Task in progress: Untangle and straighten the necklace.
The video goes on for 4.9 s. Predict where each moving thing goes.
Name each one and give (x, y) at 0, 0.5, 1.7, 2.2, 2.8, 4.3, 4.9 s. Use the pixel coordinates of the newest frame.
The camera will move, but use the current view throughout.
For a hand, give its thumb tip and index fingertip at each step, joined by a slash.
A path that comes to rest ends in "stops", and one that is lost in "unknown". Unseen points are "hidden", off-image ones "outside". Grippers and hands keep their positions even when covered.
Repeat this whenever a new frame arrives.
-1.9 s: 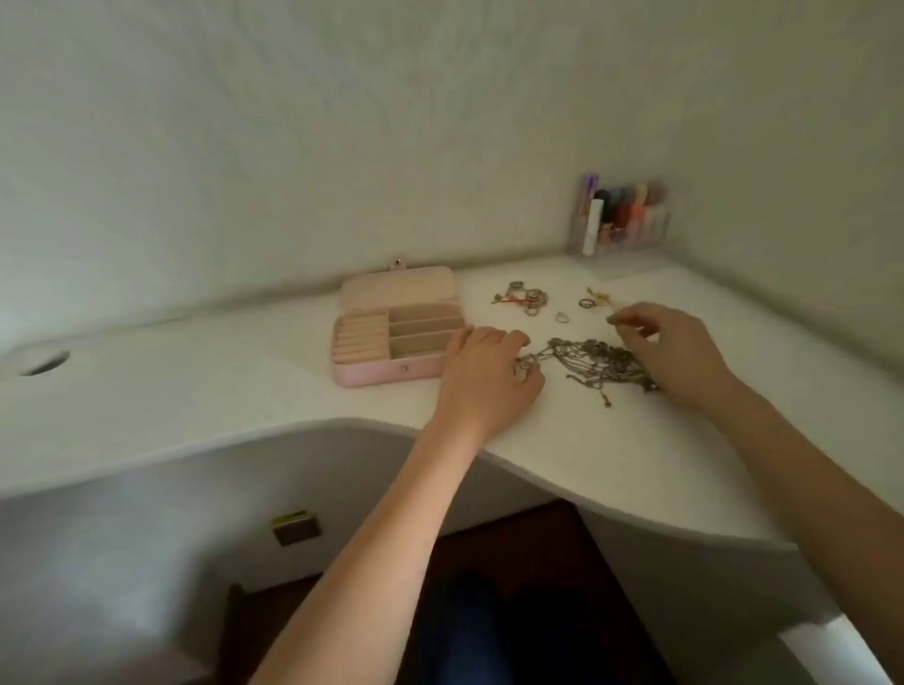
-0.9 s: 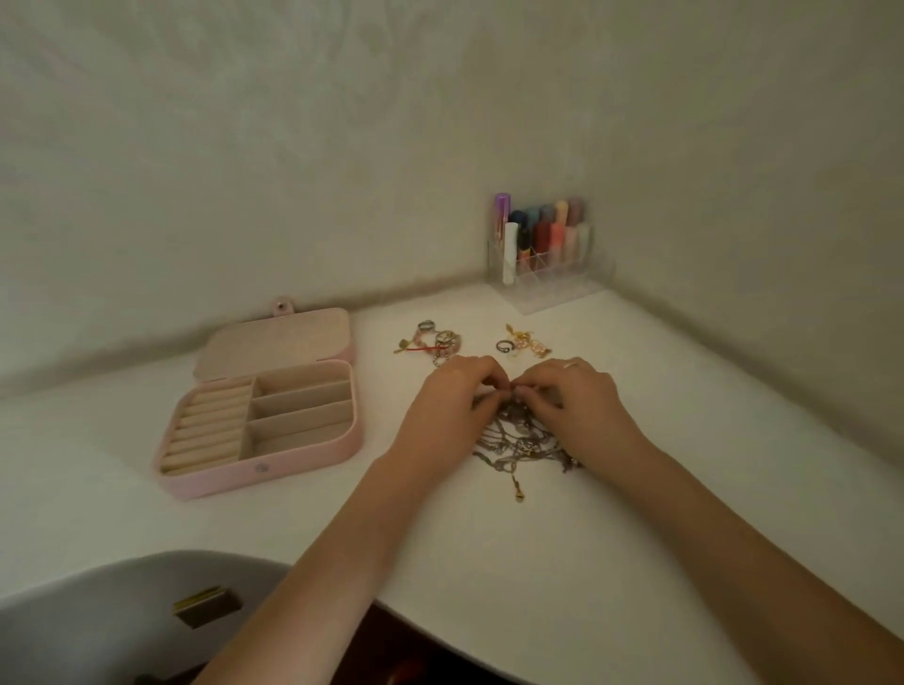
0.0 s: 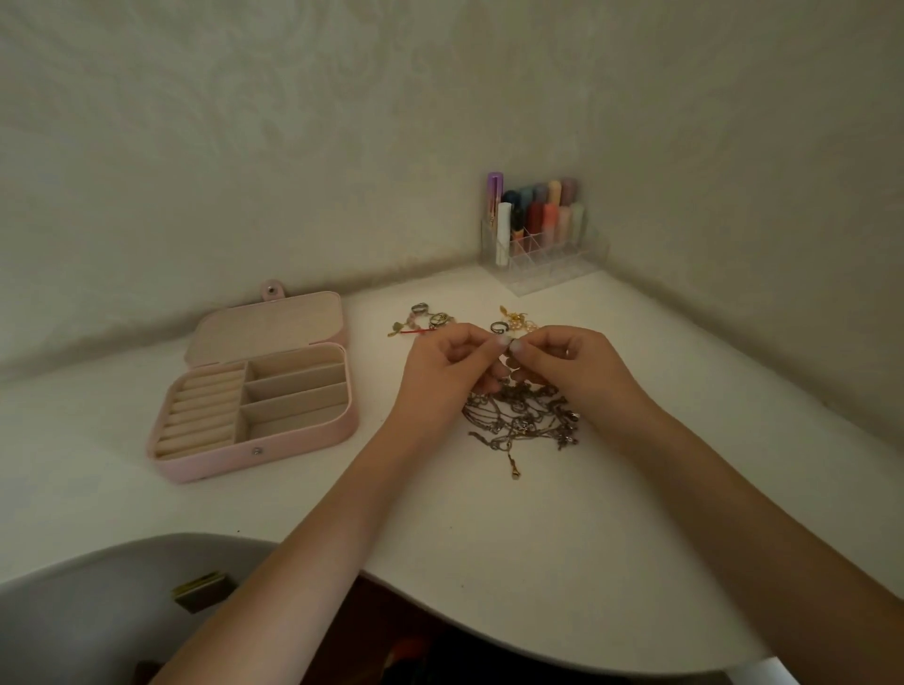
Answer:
tangled pile of chains: (520, 414) (525, 416) (489, 416) (484, 419) (486, 422) (457, 412) (465, 412)
thin silver pendant necklace: (510, 353) (551, 325) (615, 334) (632, 343) (612, 357) (589, 388) (619, 367)
left hand: (503, 338)/(509, 347) (521, 354)/(529, 353) (450, 313)/(464, 349) (445, 314)/(446, 351) (452, 338)/(439, 348) (409, 305)/(412, 333) (426, 311)/(426, 336)
right hand: (508, 344)/(503, 352) (564, 293)/(563, 301) (690, 277)/(701, 288) (750, 276)/(752, 293) (701, 310)/(711, 313) (571, 376)/(577, 374) (639, 339)/(635, 333)

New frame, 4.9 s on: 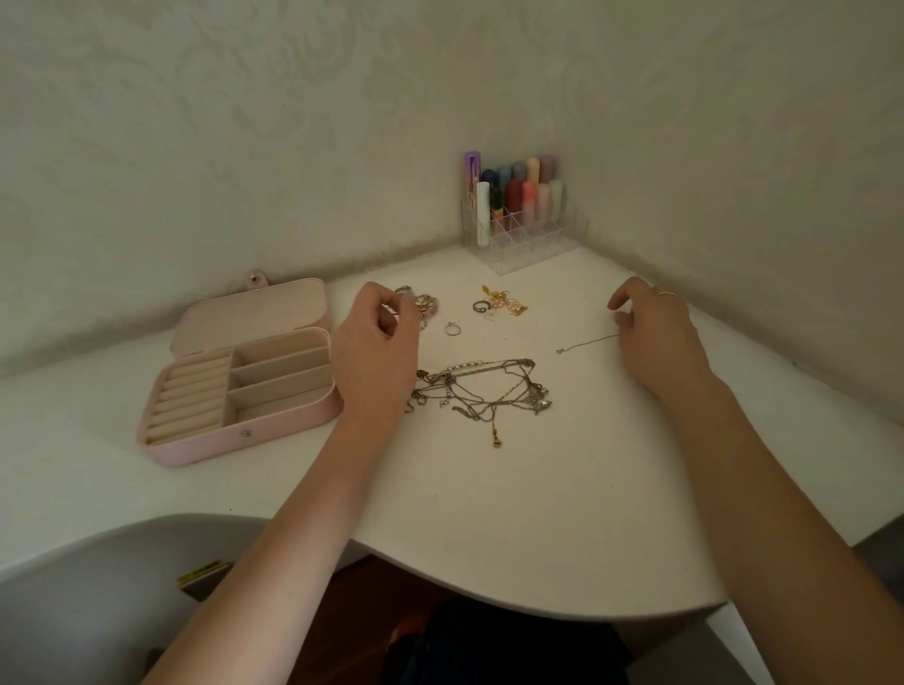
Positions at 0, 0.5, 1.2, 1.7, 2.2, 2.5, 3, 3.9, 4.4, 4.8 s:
tangled pile of chains: (449, 388) (408, 385) stops
thin silver pendant necklace: (600, 340) (637, 339) (622, 313) (630, 258) (614, 254) (610, 279) (626, 286) (631, 257) (626, 259) (612, 278)
left hand: (405, 291)/(406, 315) (504, 341)/(504, 327) (602, 276)/(606, 267) (606, 282)/(609, 287) (541, 267)/(550, 280) (533, 271)/(546, 281) (642, 304)/(620, 262) (580, 294)/(573, 287) (559, 296)/(557, 290) (535, 304)/(532, 302)
right hand: (617, 311)/(613, 305) (707, 312)/(689, 297) (616, 257)/(608, 248) (680, 208)/(676, 197) (723, 211)/(724, 203) (718, 204)/(718, 198) (631, 217)/(625, 212) (706, 210)/(708, 204) (709, 222)/(711, 214) (686, 255)/(677, 248)

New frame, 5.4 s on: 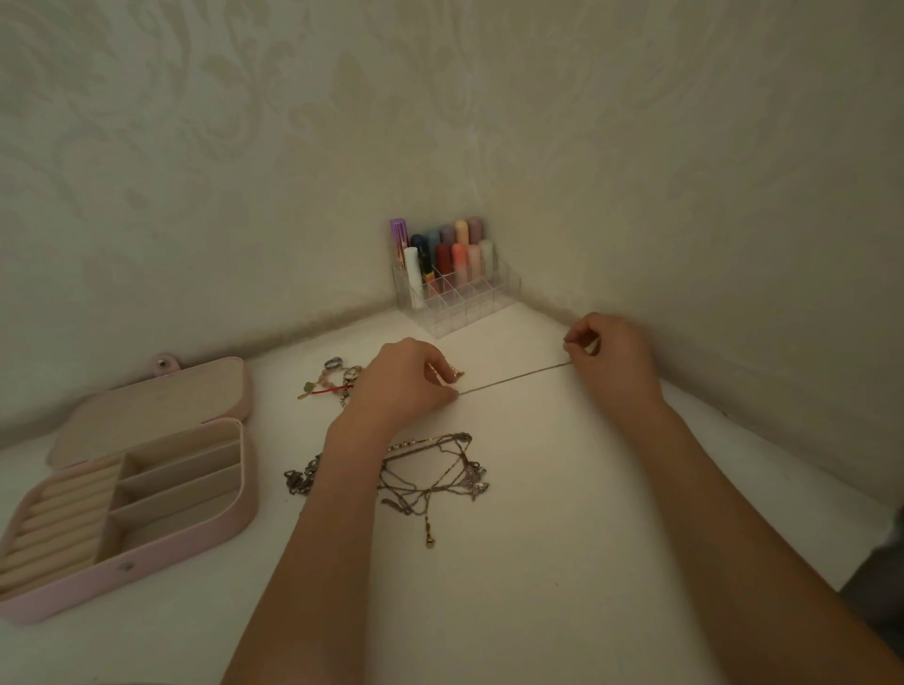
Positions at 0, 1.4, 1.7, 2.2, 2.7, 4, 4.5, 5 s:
tangled pile of chains: (393, 473) (398, 473) (369, 477) (349, 491) (373, 484) (316, 478) (330, 473) (330, 473)
gold chain necklace: hidden (376, 452) (367, 385) (326, 425) (471, 332) (506, 338) (437, 424) (516, 407)
left hand: (456, 390)/(455, 381) (367, 446)/(373, 430) (318, 407)/(323, 423) (259, 391)/(272, 395) (310, 405)/(312, 406) (391, 467)/(425, 442) (459, 441)/(436, 364) (451, 427)/(475, 413)
right hand: (570, 344)/(566, 342) (396, 426)/(391, 427) (403, 355)/(399, 351) (362, 414)/(357, 426) (537, 298)/(512, 307) (553, 296)/(529, 300) (426, 354)/(401, 372) (565, 356)/(578, 360)

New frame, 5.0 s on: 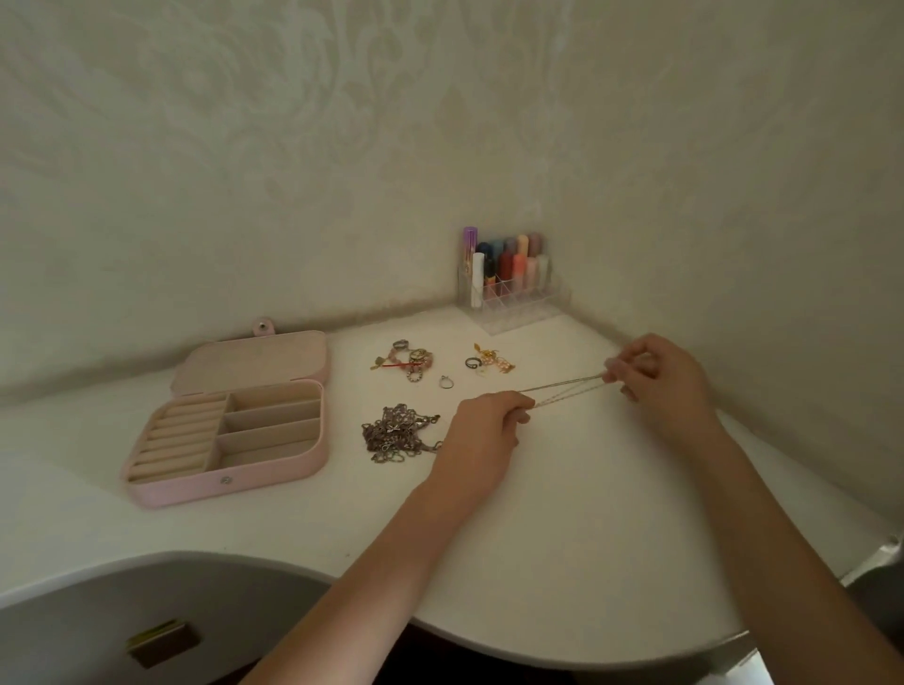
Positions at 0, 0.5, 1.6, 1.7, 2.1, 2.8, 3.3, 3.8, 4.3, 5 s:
tangled pile of chains: (398, 432) (398, 432) (398, 432) (398, 432) (403, 441) (392, 436) (407, 431) (386, 446) (377, 457) (377, 457)
gold chain necklace: (568, 393) (590, 402) (577, 399) (576, 400) (584, 396) stops
left hand: (508, 404)/(528, 397) (511, 415)/(527, 414) (525, 426)/(521, 417) (527, 419)/(531, 393) (403, 443)/(411, 412) (365, 370)/(370, 377) (428, 403)/(429, 389) (378, 373)/(386, 386) (413, 384)/(401, 405) (405, 388)/(401, 392)
right hand: (610, 360)/(622, 364) (635, 370)/(642, 371) (612, 383)/(638, 365) (616, 377)/(642, 360) (398, 413)/(398, 419) (398, 430)/(392, 415) (415, 364)/(420, 361) (431, 353)/(432, 358) (441, 343)/(441, 350) (426, 335)/(433, 348)

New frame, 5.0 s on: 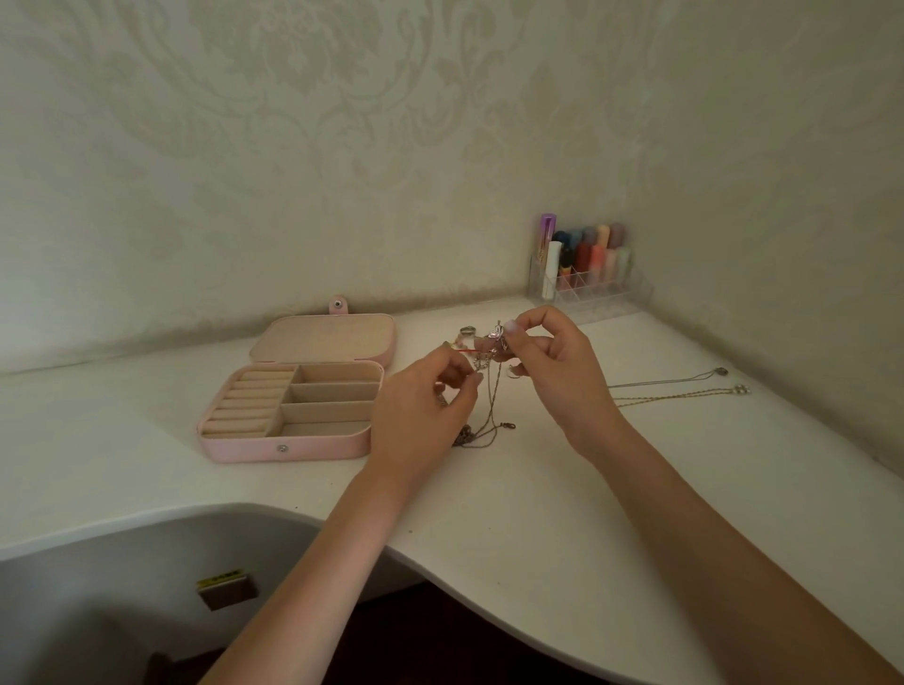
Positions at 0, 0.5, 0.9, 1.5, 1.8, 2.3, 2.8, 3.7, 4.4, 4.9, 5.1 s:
tangled pile of chains: (465, 435) (465, 435) (465, 435) (465, 435) (444, 433) (449, 424) (473, 410) (442, 433) stops
silver necklace with large pendant: (494, 370) (485, 371) (488, 369) (529, 325) (533, 320) (554, 330) (582, 374) (655, 423) (651, 406) (691, 419) (685, 428)
left hand: (475, 372)/(471, 375) (479, 368)/(485, 370) (471, 376)/(467, 371) (413, 343)/(418, 352) (414, 332)/(425, 355) (440, 348)/(445, 367) (477, 394)/(467, 391) (540, 397)/(545, 425) (617, 405)/(605, 378) (610, 416)/(611, 432) (599, 413)/(593, 415)
right hand: (502, 318)/(508, 332) (490, 328)/(492, 337) (495, 334)/(495, 345) (625, 288)/(602, 294) (643, 286)/(622, 292) (665, 292)/(647, 298) (698, 323)/(699, 329) (773, 362)/(775, 370) (663, 329)/(666, 337) (783, 385)/(782, 388) (769, 383)/(774, 390)

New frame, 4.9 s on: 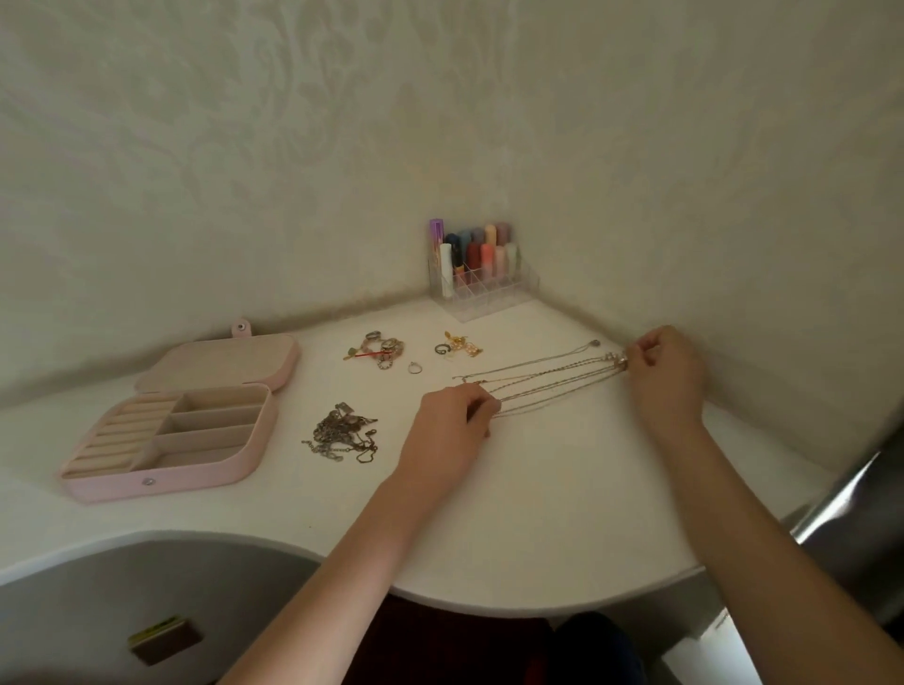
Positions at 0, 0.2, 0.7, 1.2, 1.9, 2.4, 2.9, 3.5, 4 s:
silver necklace with large pendant: (562, 387) (560, 396) (554, 404) (541, 388) (520, 384) stops
fine silver chain: hidden hidden hidden hidden hidden hidden hidden (354, 379) (383, 304)
left hand: (492, 394)/(496, 408) (483, 393)/(481, 395) (511, 418)/(496, 383) (522, 398)/(486, 356) (321, 430)/(325, 394) (326, 429)/(322, 427) (334, 443)/(324, 442) (339, 434)/(329, 436) (311, 364)/(319, 381)
right hand: (636, 347)/(636, 350) (627, 347)/(632, 352) (597, 348)/(607, 324) (566, 350)/(571, 330) (407, 406)/(398, 390) (351, 400)/(348, 401) (359, 378)/(363, 386) (368, 354)/(368, 354) (406, 290)/(409, 279)

